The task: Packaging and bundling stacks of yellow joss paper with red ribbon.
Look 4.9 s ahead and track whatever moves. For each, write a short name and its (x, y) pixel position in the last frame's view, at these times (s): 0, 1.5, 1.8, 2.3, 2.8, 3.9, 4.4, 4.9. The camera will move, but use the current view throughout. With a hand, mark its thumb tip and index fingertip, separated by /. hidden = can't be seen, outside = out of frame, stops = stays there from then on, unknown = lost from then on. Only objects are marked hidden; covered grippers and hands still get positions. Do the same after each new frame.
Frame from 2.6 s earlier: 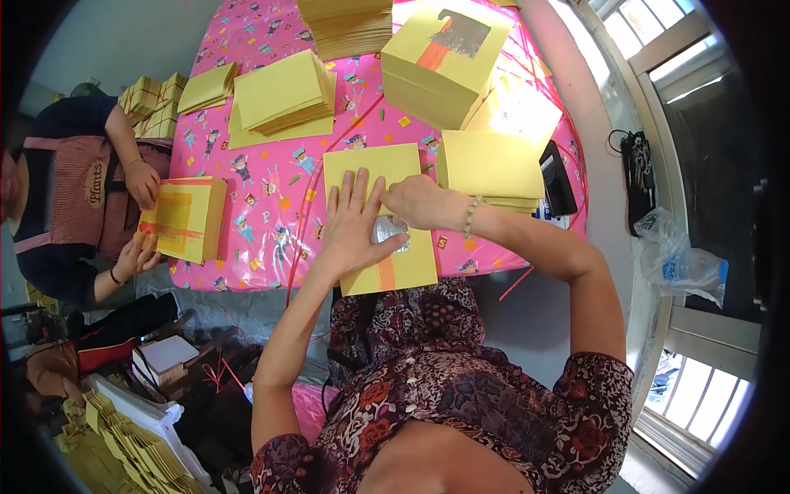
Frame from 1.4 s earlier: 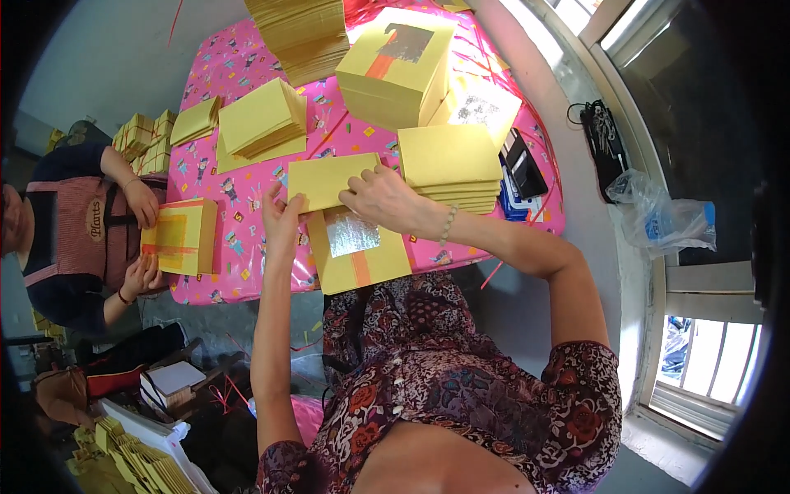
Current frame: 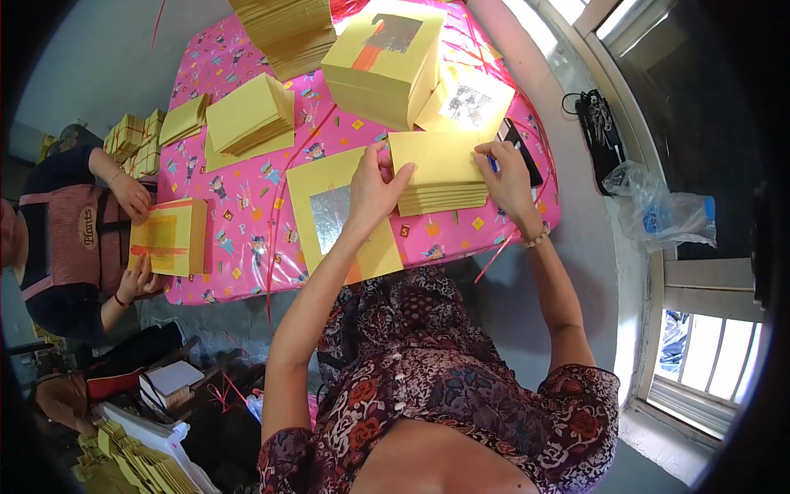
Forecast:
folded yellow joss paper packet: (438, 157) (442, 139) stops
folded yellow joss paper packet: (336, 216) (330, 221) (329, 222) (328, 221) (311, 197) (326, 186) stops
left hand: (411, 171)/(387, 149) (344, 272)/(336, 270) (343, 270)/(339, 268) (343, 268)/(338, 266) (347, 247)/(338, 217) (365, 223)/(348, 182) (373, 225)/(352, 183) (375, 233)/(348, 185)
right hand: (478, 158)/(481, 154) (373, 269)/(377, 261) (373, 267)/(376, 258) (367, 267)/(371, 257) (346, 167)/(351, 162) (337, 157)/(325, 156) (340, 158)/(330, 147) (371, 221)/(358, 193)

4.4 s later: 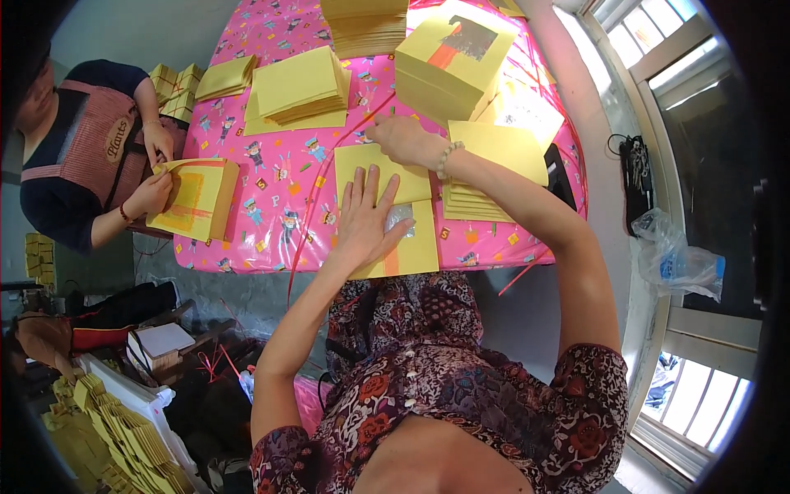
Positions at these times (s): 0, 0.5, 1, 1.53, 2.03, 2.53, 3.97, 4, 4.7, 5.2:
folded yellow joss paper packet: (383, 174) (379, 175) (379, 174) (380, 169) (379, 146) (486, 144) (488, 151) (488, 149) (496, 145) (496, 145)
folded yellow joss paper packet: (410, 247) (410, 247) (410, 247) (410, 247) (410, 247) (410, 247) (410, 247) (410, 247) (380, 213) (379, 211)
left hand: (409, 221)/(395, 176) (408, 230)/(390, 177) (392, 230)/(369, 173) (342, 179)/(321, 156) (329, 155)/(318, 134) (456, 149)/(454, 133) (419, 166)/(416, 152) (412, 172)/(409, 157) (372, 279)/(369, 261) (373, 264)/(365, 262)
right hand: (384, 148)/(376, 136) (405, 217)/(398, 186) (402, 212)/(403, 200) (399, 203)/(395, 193) (416, 184)/(411, 169) (518, 182)/(517, 167) (517, 168)/(523, 167) (518, 166)/(524, 165) (409, 277)/(412, 257) (409, 266)/(412, 258)

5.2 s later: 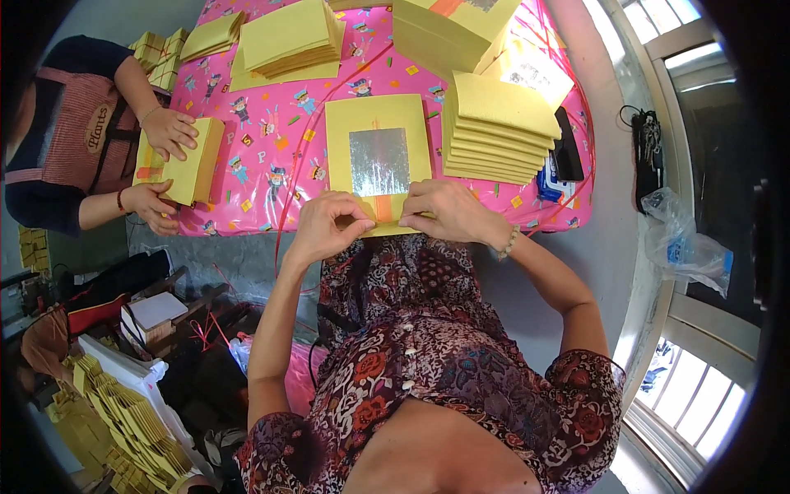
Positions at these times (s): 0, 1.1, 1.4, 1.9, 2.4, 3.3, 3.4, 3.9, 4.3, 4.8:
folded yellow joss paper packet: (379, 162) (376, 154) (373, 126) (374, 122) (375, 123) (378, 124) (379, 123) (379, 123) (376, 125) (379, 119)
left hand: (369, 223)/(361, 220) (373, 220)/(368, 198) (386, 200)/(386, 165) (403, 182)/(392, 130) (404, 182)/(392, 131) (405, 192)/(390, 134) (405, 191)/(390, 133) (392, 196)/(377, 135) (375, 168)/(367, 126) (328, 123)/(315, 114)
right hand: (409, 225)/(412, 217) (404, 210)/(412, 200) (401, 120)/(408, 112) (387, 107)/(391, 96) (385, 108)/(380, 100) (414, 184)/(412, 167) (415, 181)/(412, 164) (417, 182)/(412, 159) (409, 162)/(403, 147) (396, 150)/(396, 140)

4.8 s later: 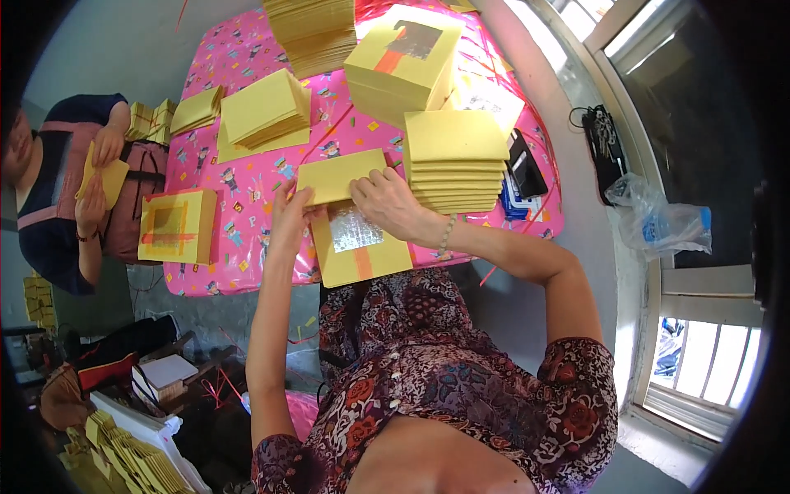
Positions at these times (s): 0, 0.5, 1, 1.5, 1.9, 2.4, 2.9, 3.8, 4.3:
folded yellow joss paper packet: (342, 177) (427, 119) (452, 153) (452, 157) (451, 158) (454, 183) (448, 187) (471, 176) (472, 172)
stack of folded yellow joss paper: (456, 172) (456, 172) (456, 172) (453, 181) (452, 181) (444, 191) (439, 193) (454, 187) (450, 186)
left hand: (307, 184)/(296, 177) (388, 130)/(376, 109) (421, 162)/(414, 151) (426, 171)/(414, 150) (446, 214)/(435, 207) (453, 205)/(405, 188) (442, 210)/(399, 185) (456, 204)/(413, 164) (299, 151)/(294, 152)
right hand: (368, 201)/(367, 192) (470, 146)/(459, 122) (483, 177)/(472, 161) (455, 150)/(456, 121) (452, 162)/(456, 136) (454, 189)/(465, 174) (448, 188)/(453, 173) (486, 164)/(485, 164) (440, 221)/(445, 190)

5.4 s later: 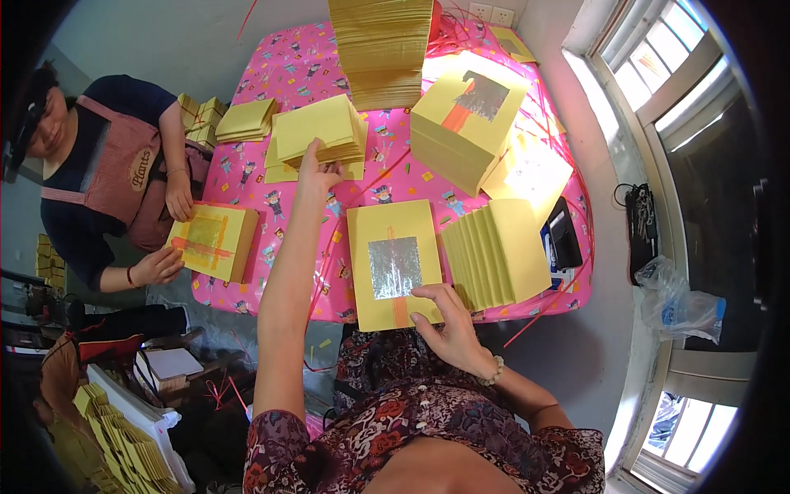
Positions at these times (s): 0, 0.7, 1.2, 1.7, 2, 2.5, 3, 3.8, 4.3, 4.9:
stack of folded yellow joss paper: (495, 254) (495, 254) (495, 254) (495, 254) (495, 254) (495, 254) (495, 254) (495, 254) (473, 265) (479, 271)
stack of folded yellow joss paper: (318, 131) (318, 131) (319, 129) (311, 129) (308, 143) (351, 258) (405, 280) (554, 218) (511, 238) (504, 241)
left hand: (314, 134)/(321, 148) (317, 135)/(323, 148) (316, 130)/(323, 142) (302, 136)/(311, 147) (288, 165)/(301, 161) (315, 287)/(325, 250) (378, 299)/(379, 265) (498, 269)/(501, 233) (474, 282)/(472, 249) (489, 252)/(446, 212)
right hand: (417, 315)/(419, 292) (417, 314)/(419, 292) (421, 317)/(423, 295) (420, 319)/(423, 298) (421, 307)/(423, 282) (428, 266)/(414, 237) (434, 298)/(445, 253) (593, 210)/(566, 207) (537, 224)/(517, 226) (530, 228)/(519, 228)

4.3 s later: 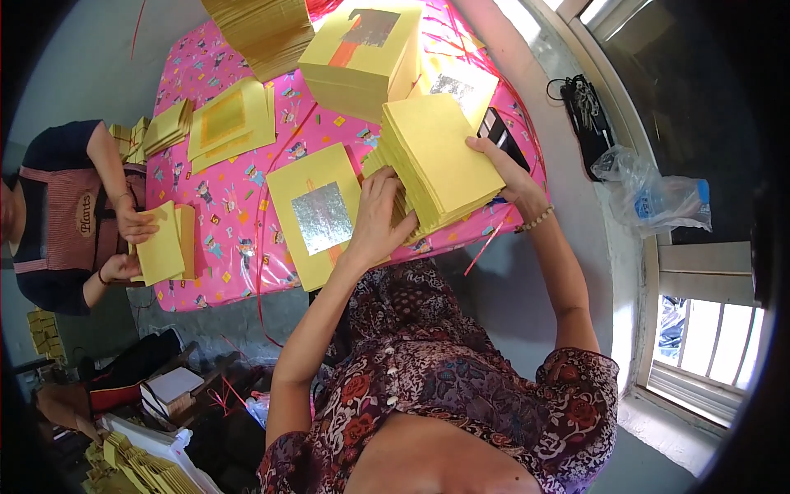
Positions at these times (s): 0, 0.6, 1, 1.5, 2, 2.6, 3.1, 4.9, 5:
stack of folded yellow joss paper: (438, 158) (434, 163) (439, 160) (434, 159) (424, 157) (434, 155) (432, 156) (422, 153) (418, 153)
left hand: (413, 214)/(401, 181) (418, 179)/(368, 152) (420, 174)/(378, 152) (407, 174)/(366, 156) (395, 175)/(361, 159) (365, 176)/(370, 159) (373, 178)/(369, 167) (367, 163)/(360, 144) (364, 164)/(359, 146)
right hand: (467, 139)/(449, 148) (460, 145)/(452, 150) (479, 133)/(450, 139) (473, 151)/(451, 145) (469, 159)/(448, 154) (462, 166)/(441, 157) (473, 172)/(451, 159) (453, 150)/(435, 143) (451, 150)/(434, 143)

